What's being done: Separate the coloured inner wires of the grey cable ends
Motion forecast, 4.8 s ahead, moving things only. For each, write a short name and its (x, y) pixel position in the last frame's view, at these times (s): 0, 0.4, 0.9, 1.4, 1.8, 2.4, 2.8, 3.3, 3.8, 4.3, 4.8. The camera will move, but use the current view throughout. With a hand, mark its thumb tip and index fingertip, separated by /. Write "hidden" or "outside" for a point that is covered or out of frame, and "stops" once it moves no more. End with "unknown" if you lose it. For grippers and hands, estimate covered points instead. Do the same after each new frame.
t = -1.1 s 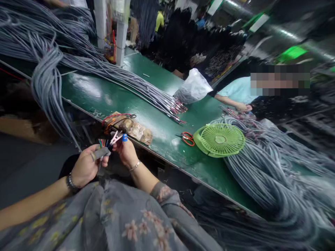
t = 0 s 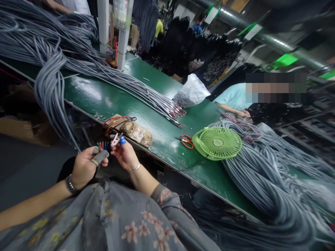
left hand: (110, 154)/(104, 156) (112, 152)/(107, 156) (110, 157)/(104, 159) (110, 158)/(104, 160) (109, 159)/(102, 157) (106, 160)/(100, 154) (110, 156)/(104, 151) (109, 159)/(104, 153) (107, 159)/(103, 162) (85, 108)/(89, 105) (88, 81)/(88, 72)
right hand: (118, 133)/(113, 141) (118, 132)/(115, 138) (124, 130)/(113, 140) (104, 152)/(108, 153) (106, 151)/(112, 153) (118, 135)/(112, 142) (116, 131)/(114, 141) (121, 131)/(111, 139) (126, 144)/(124, 151) (143, 119)/(141, 122) (145, 118)/(144, 121)

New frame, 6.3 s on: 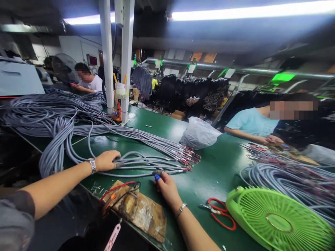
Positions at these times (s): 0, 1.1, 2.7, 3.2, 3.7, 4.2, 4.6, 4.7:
bunch of grey cables: (131, 163) (119, 171) (129, 159) (135, 166) (136, 165) (129, 165) (111, 180) (112, 192)
left hand: (122, 164)/(118, 162) (80, 183)/(89, 172) (110, 153)/(113, 151) (112, 169)/(119, 159) (116, 168)/(122, 159) (109, 170)/(113, 160) (81, 194)/(88, 189) (75, 206)/(83, 201)
right hand: (153, 175)/(153, 176) (148, 176)/(146, 180) (154, 169)/(151, 169) (156, 170)/(154, 169) (152, 170)/(152, 172) (150, 175)/(148, 176) (139, 213)/(134, 198) (133, 237)/(125, 211)

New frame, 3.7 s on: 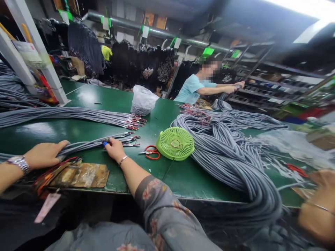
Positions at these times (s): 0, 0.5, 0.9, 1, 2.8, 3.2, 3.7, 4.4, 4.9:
bunch of grey cables: (84, 146) (69, 147) (39, 167) (44, 177) outside (12, 250) (29, 248) outside outside
left hand: (57, 156)/(66, 145) (38, 159)/(48, 149) outside/(3, 187) outside outside (28, 246)/outside outside/(63, 241) outside outside
right hand: (103, 145)/(102, 147) (97, 150)/(96, 151) (71, 181)/(72, 172) (56, 199)/(59, 185) (78, 235)/(81, 229) outside/(43, 236) (29, 250)/(35, 246) outside outside

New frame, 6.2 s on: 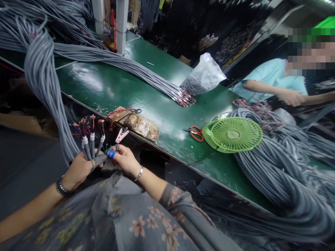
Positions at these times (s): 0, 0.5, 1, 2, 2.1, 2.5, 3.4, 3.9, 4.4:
bunch of grey cables: (92, 153) (87, 149) (93, 153) (92, 152) (89, 147) (90, 146) (90, 147) (82, 143) (101, 137)
left hand: (104, 158)/(101, 164) (108, 154)/(101, 163) (107, 159)/(102, 166) (107, 156)/(101, 160) (106, 154)/(101, 157) (105, 155)/(100, 161) (107, 154)/(100, 158) (103, 153)/(97, 156) (114, 153)/(107, 153)
right hand: (102, 153)/(110, 153) (104, 159)/(106, 151) (101, 152)/(111, 153) (102, 155)/(113, 159) (101, 156)/(112, 159) (103, 154)/(109, 153) (103, 153)/(110, 153) (106, 163)/(112, 159) (123, 125)/(114, 136)

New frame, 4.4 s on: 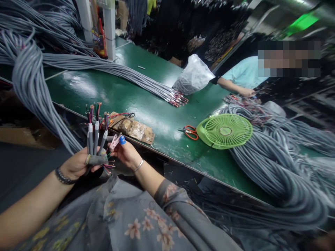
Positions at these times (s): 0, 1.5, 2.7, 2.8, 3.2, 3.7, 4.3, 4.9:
bunch of grey cables: (95, 144) (93, 145) (93, 147) (93, 147) (87, 153) (87, 148) (91, 150) (87, 156)
right hand: (117, 131)/(110, 142) (118, 130)/(113, 141) (117, 132)/(113, 141) (117, 132)/(113, 140) (120, 129)/(113, 142) (116, 134)/(114, 143) (117, 132)/(113, 139) (104, 156)/(109, 155)

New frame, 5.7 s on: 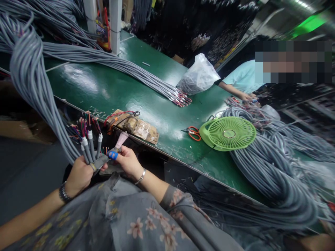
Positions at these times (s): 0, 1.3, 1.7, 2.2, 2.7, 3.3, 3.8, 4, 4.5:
bunch of grey cables: (91, 152) (92, 145) (98, 142) (97, 144) (94, 141) (99, 142) (90, 147) (91, 147) (96, 146)
left hand: (110, 159)/(105, 162) (116, 156)/(106, 162) (118, 154)/(109, 160) (116, 156)/(106, 162) (116, 154)/(106, 160) (117, 153)/(108, 160) (113, 157)/(106, 161) (113, 155)/(108, 158) (115, 153)/(110, 157)
right hand: (103, 155)/(111, 154) (125, 136)/(119, 144) (122, 129)/(115, 137) (123, 127)/(114, 137) (121, 131)/(116, 141) (124, 126)/(114, 137) (120, 132)/(115, 140) (120, 134)/(116, 142) (122, 129)/(115, 140)

